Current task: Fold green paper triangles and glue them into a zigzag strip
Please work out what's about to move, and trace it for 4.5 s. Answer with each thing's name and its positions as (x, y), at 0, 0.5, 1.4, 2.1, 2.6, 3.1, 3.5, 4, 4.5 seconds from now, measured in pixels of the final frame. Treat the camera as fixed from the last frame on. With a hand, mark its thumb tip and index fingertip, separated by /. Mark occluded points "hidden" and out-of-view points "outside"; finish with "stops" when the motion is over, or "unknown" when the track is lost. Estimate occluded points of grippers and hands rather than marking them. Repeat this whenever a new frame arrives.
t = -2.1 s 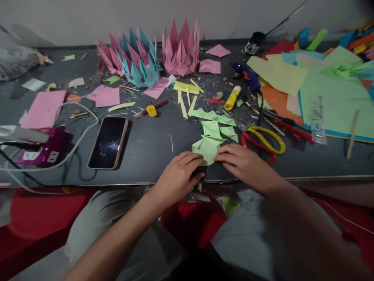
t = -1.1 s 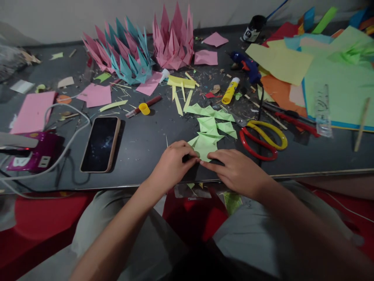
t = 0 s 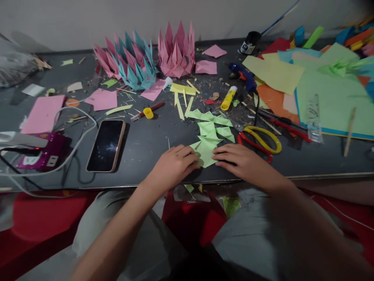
folded green paper piece: (206, 153) (207, 152) (203, 151) (205, 154) (203, 155) (200, 160) stops
left hand: (197, 165)/(197, 164) (200, 159)/(200, 159) (207, 184)/(206, 166) (195, 146)/(192, 145) (195, 148)/(193, 144) (191, 151)/(190, 151) (189, 152)/(188, 153) (190, 154)/(196, 157) (190, 158)/(190, 158)
right hand: (218, 163)/(211, 161) (213, 159)/(210, 160) (212, 171)/(202, 164) (213, 149)/(219, 152) (209, 150)/(207, 150) (206, 152)/(202, 152) (206, 152)/(202, 153) (206, 156)/(201, 157) (206, 154)/(204, 152)

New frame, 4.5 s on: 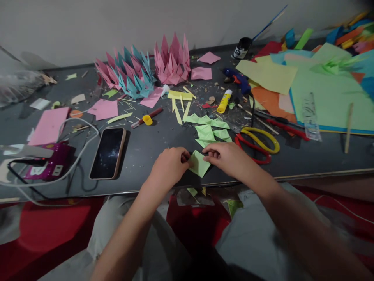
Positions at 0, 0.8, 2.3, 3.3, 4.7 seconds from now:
folded green paper piece: (199, 164) (198, 165) (195, 169) (201, 154) (201, 152)
left hand: (190, 162)/(189, 161) (189, 166)/(189, 165) (191, 175)/(187, 172) (202, 163)/(198, 152) (192, 155)/(189, 155)
right hand: (205, 157)/(203, 155) (205, 162)/(207, 161) (202, 168)/(204, 165) (202, 163)/(201, 157) (205, 157)/(213, 153)

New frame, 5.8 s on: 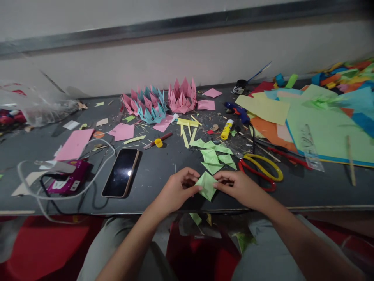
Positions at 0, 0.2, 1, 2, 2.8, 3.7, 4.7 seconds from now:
folded green paper piece: (207, 185) (205, 188) (205, 191) (208, 188) (208, 192) stops
left hand: (203, 190)/(200, 182) (200, 190)/(198, 186) (206, 198)/(205, 192) (202, 190)/(206, 187) (198, 193)/(203, 191) (199, 205)/(205, 196) (204, 200)/(205, 197)
right hand: (213, 185)/(212, 186) (211, 187)/(213, 190) (212, 189)/(215, 192) (212, 186)/(214, 188) (219, 191)/(210, 188) (224, 200)/(209, 195) (215, 197)/(211, 197)

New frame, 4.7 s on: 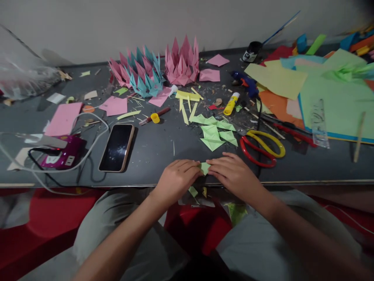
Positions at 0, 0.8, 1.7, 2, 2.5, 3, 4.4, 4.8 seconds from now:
folded green paper piece: (205, 168) (202, 164) (203, 165) (204, 167) (203, 156) (199, 153) (205, 148) (205, 148)
green zigzag paper strip: (213, 123) (213, 123) (213, 123) (213, 123) (213, 123) (213, 123) (169, 144) (167, 144)
yellow glue stick: (231, 104) (231, 104) (231, 104) (231, 104) (231, 104) (231, 104) (233, 90) (202, 156)
left hand: (200, 174)/(201, 172) (197, 166)/(198, 169) (197, 167)/(200, 168) (199, 171)/(200, 164) (196, 160)/(197, 158) (204, 159)/(196, 161) (163, 147)/(170, 145) (209, 164)/(208, 150)
right hand: (211, 172)/(207, 172) (207, 163)/(207, 168) (207, 164)/(211, 164) (209, 167)/(207, 162) (209, 161)/(213, 145) (204, 162)/(199, 158) (225, 103)/(233, 105) (199, 171)/(209, 162)

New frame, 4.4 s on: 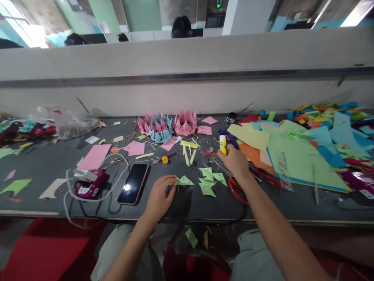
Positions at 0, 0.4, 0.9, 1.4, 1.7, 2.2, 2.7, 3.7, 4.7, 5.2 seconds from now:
yellow glue stick: (223, 145) (203, 193) (208, 202) (209, 203) (206, 202) stops
left hand: (176, 184)/(180, 183) (208, 199)/(207, 189) (215, 210)/(214, 198) (216, 211)/(214, 199) (212, 209)/(210, 199) (209, 206)/(208, 196) stops
right hand: (218, 154)/(224, 155) (201, 204)/(209, 199) (219, 196)/(215, 197) (222, 192)/(218, 196) (226, 183)/(222, 184) (223, 181)/(225, 183) (228, 161)/(233, 166) (230, 170)/(236, 151) (227, 172)/(239, 150) (226, 173)/(238, 151)

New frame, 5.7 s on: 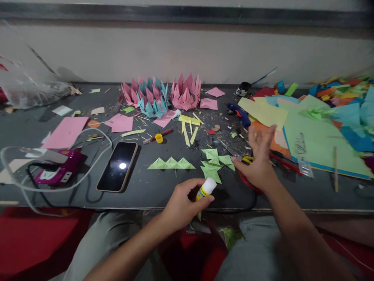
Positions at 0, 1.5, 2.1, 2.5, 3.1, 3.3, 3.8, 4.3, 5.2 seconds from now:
green zigzag paper strip: (171, 164) (171, 164) (171, 164) (169, 164) (168, 169) (168, 170) (168, 169) (171, 171) (165, 188)
yellow glue stick: (206, 190) (205, 189) (212, 187) (219, 155) (191, 158) (190, 160) (193, 156) (213, 146) (192, 158)
left hand: (213, 197)/(211, 186) (211, 194)/(210, 184) (206, 184)/(204, 175) (187, 170)/(189, 169) (186, 175)/(186, 174) (185, 177)/(187, 173) (186, 177)/(187, 175) (184, 169)/(186, 159) (183, 183)/(186, 182)
right hand: (233, 156)/(258, 126) (236, 156)/(233, 148) (214, 181)/(206, 174) (214, 162)/(212, 165) (186, 166)/(192, 166) (185, 168)/(191, 168) (188, 165)/(195, 165) (205, 150)/(203, 152) (186, 166)/(191, 167)

